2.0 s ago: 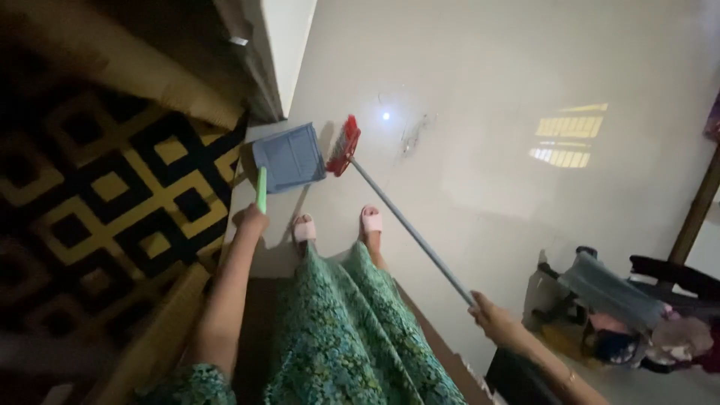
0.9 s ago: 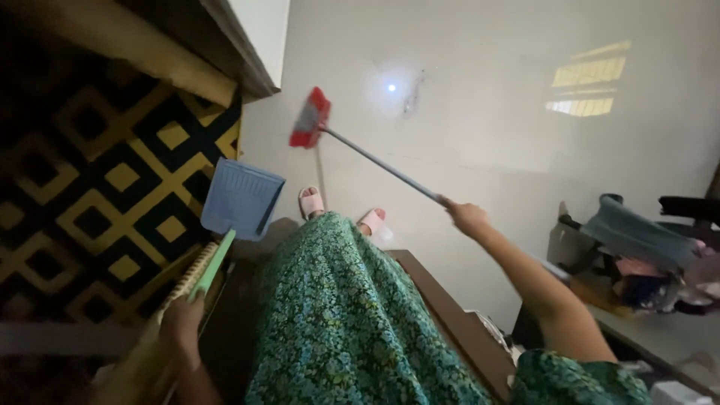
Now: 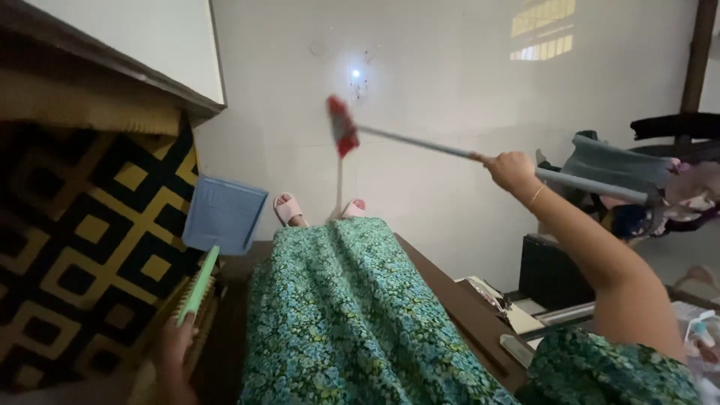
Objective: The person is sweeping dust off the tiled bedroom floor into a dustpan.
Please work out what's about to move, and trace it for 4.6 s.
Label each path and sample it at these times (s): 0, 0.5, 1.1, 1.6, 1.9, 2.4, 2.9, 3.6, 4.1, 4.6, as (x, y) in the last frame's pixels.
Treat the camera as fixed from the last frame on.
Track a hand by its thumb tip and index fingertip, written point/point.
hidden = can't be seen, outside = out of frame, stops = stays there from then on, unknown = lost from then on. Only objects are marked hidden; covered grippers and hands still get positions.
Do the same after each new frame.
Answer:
red broom with grey handle: (416, 143) (396, 32) outside (384, 48) (407, 1) outside (397, 80) (409, 80) (457, 95) (456, 107)
blue dustpan with green handle: (223, 217) (248, 163) (237, 126) (241, 117) (248, 115) (257, 98) (269, 89) (291, 85) (297, 84) (287, 81)
left hand: (195, 308)/(186, 321) (225, 247)/(226, 259) (240, 202)/(233, 221) (237, 186)/(239, 205) (242, 185)/(241, 206) (248, 171)/(242, 196) (252, 159)/(247, 182) (267, 147)/(266, 160) (288, 137)/(274, 133) (325, 106)/(319, 107)
right hand: (489, 169)/(472, 154) (467, 91)/(462, 81) (342, 49)/(338, 36) (452, 92)/(444, 79) (470, 57)/(466, 47) (412, 20)/(411, 10) (431, 159)/(433, 143) (418, 138)/(421, 126) (461, 170)/(468, 157) (465, 156)/(468, 150)

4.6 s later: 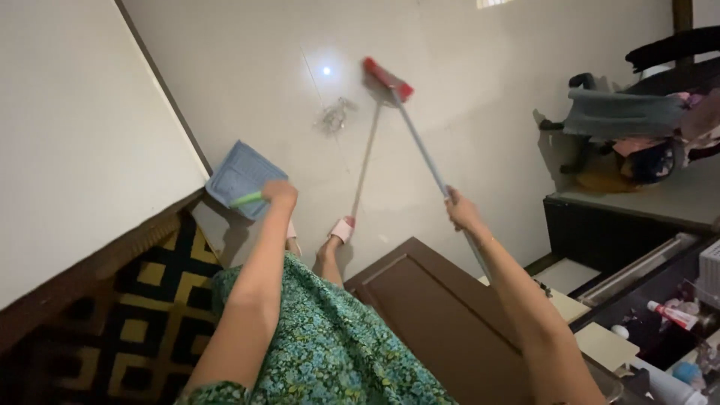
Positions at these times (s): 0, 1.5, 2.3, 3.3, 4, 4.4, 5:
red broom with grey handle: (423, 150) (366, 191) (382, 203) (374, 256) (428, 195) (380, 224) (319, 225)
blue dustpan with green handle: (244, 180) (244, 191) (247, 195) (248, 202) (237, 210) (240, 209) (233, 220)
left hand: (289, 189)/(285, 190) (280, 212)/(276, 213) (257, 232)/(248, 233) (256, 240)/(246, 244) (249, 244)/(240, 248) (248, 244)/(241, 249) (245, 248)/(236, 249)
right hand: (446, 201)/(448, 189) (427, 280)/(424, 254) (437, 302)/(435, 273) (449, 350)/(442, 321) (441, 239)/(444, 224) (438, 294)/(433, 272) (363, 254)/(356, 237)

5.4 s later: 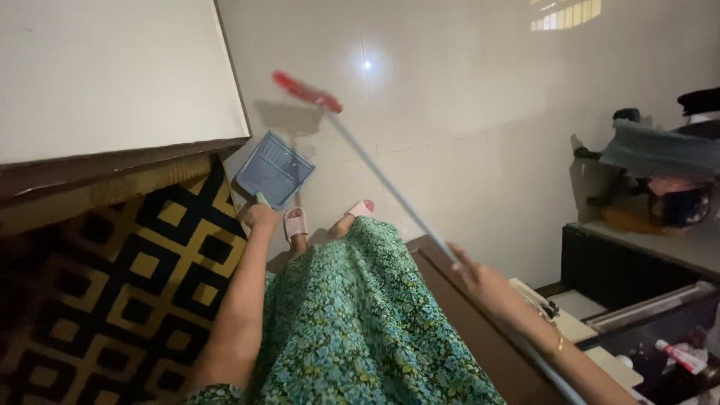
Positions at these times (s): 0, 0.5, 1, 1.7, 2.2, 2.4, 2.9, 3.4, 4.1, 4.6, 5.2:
red broom with grey handle: (388, 185) (376, 214) (369, 224) (341, 126) (376, 212) (392, 214) (407, 208) (411, 192) (419, 222) (401, 246) (412, 234)
blue dustpan with green handle: (272, 172) (279, 172) (279, 172) (267, 188) (264, 190) (269, 188) (274, 192) (257, 202) (261, 196) (266, 197) (278, 191)
left hand: (279, 205)/(263, 207) (275, 210)/(266, 213) (275, 211)/(266, 214) (274, 227)/(263, 228) (272, 234)/(262, 238) (265, 238)/(252, 243) (255, 240)/(245, 249) (253, 238)/(245, 244) (256, 236)/(249, 241) (258, 236)/(251, 239) (266, 226)/(261, 229)
right hand: (454, 268)/(449, 240) (425, 266)/(418, 246) (407, 281)/(403, 258) (373, 187)/(372, 167) (437, 268)/(429, 249) (457, 287)/(449, 268) (479, 265)/(484, 257) (450, 244)/(448, 230) (464, 298)/(460, 272) (456, 327)/(459, 305) (434, 277)/(436, 269)

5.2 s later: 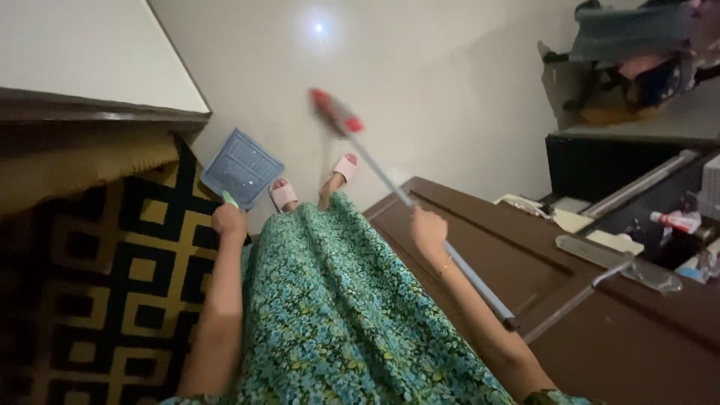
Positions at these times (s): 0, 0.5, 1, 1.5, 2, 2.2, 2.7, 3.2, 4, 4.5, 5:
red broom with grey handle: (386, 179) (421, 144) (443, 90) (390, 132) (293, 161) (255, 196) (254, 163) (300, 106) (330, 134) (322, 145) (354, 155)
blue dustpan with green handle: (242, 170) (246, 156) (256, 148) (257, 180) (266, 188) (266, 186) (257, 198) (272, 197) (237, 222) stops
left hand: (239, 208)/(235, 213) (239, 196)/(232, 202) (258, 182)/(251, 186) (265, 218)/(259, 221) (283, 237)/(278, 240) (288, 235)/(283, 238) (288, 236)/(282, 239) (285, 243)/(278, 245) (261, 242)/(260, 247) (262, 244)/(257, 249) (251, 248)/(248, 252)
right hand: (417, 215)/(417, 207) (477, 198)/(481, 181) (467, 114)/(464, 109) (481, 158)/(473, 139) (381, 150)/(355, 144) (321, 165)/(293, 167) (307, 125)/(281, 131) (375, 77)/(346, 78) (389, 132)/(381, 123) (392, 166)/(379, 150) (452, 148)/(442, 137)

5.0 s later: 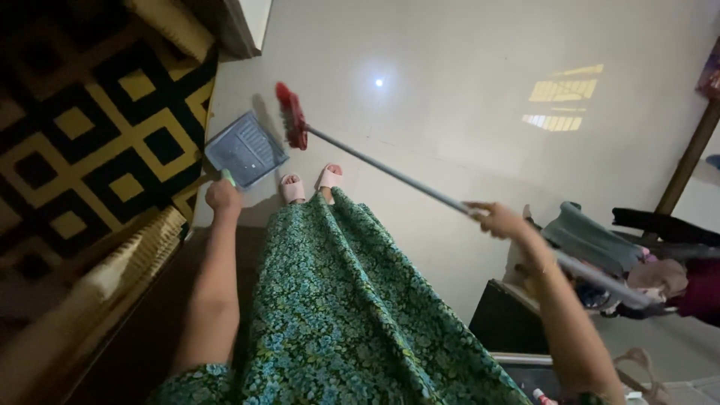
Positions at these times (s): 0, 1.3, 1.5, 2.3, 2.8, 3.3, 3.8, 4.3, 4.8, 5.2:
red broom with grey handle: (388, 171) (436, 166) (466, 173) (458, 176) (444, 171) (370, 194) (422, 221) (366, 223) (331, 228) (403, 191)
blue dustpan with green handle: (245, 151) (242, 151) (240, 150) (244, 157) (241, 158) (241, 160) (236, 160) (232, 158) (232, 151) (234, 158)
left hand: (235, 185)/(229, 187) (227, 182)/(219, 185) (226, 182)/(218, 186) (229, 178)/(225, 180) (228, 180)/(228, 183) (230, 184)/(229, 184) (222, 186)/(220, 189) (218, 190)/(219, 193) (220, 185)/(221, 188) (218, 195)/(212, 195)
right hand: (470, 217)/(465, 205) (507, 191)/(504, 188) (583, 227)/(573, 221) (485, 210)/(486, 210) (485, 234)/(486, 226) (419, 242)/(421, 227) (441, 275)/(445, 269) (407, 295)/(412, 285) (366, 290)/(372, 283) (439, 263)/(446, 254)

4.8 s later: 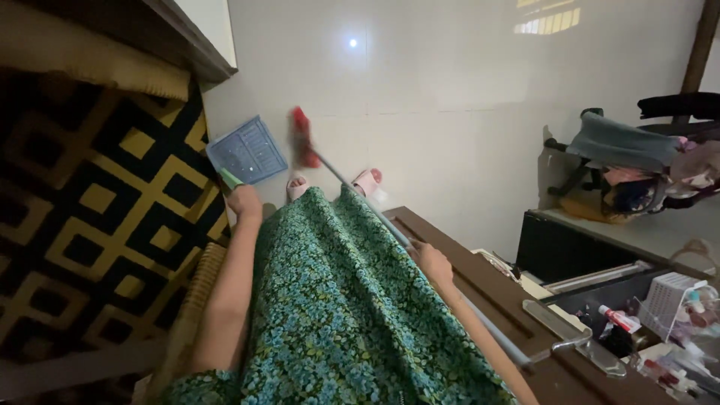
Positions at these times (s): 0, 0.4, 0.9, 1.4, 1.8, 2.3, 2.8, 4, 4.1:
red broom with grey handle: (362, 200) (427, 142) (351, 95) (313, 105) (334, 123) (398, 77) (384, 97) (290, 89) (280, 109)
blue dustpan with green handle: (246, 153) (251, 158) (261, 162) (258, 157) (259, 159) (256, 159) (256, 163) (277, 149) (288, 145)
left hand: (245, 189)/(247, 191) (247, 198)/(241, 200) (271, 193)/(263, 198) (273, 189)/(259, 185) (271, 187)/(262, 189) (272, 193)/(264, 201) (269, 194)/(263, 201) (295, 195)/(289, 203) (305, 191)/(298, 198)
right hand: (414, 250)/(417, 243) (481, 203)/(486, 193) (401, 126)/(390, 105) (397, 119)/(373, 103) (412, 130)/(398, 111) (443, 101)/(438, 86) (465, 124)/(463, 113) (356, 59)/(326, 56) (330, 76)/(303, 79)

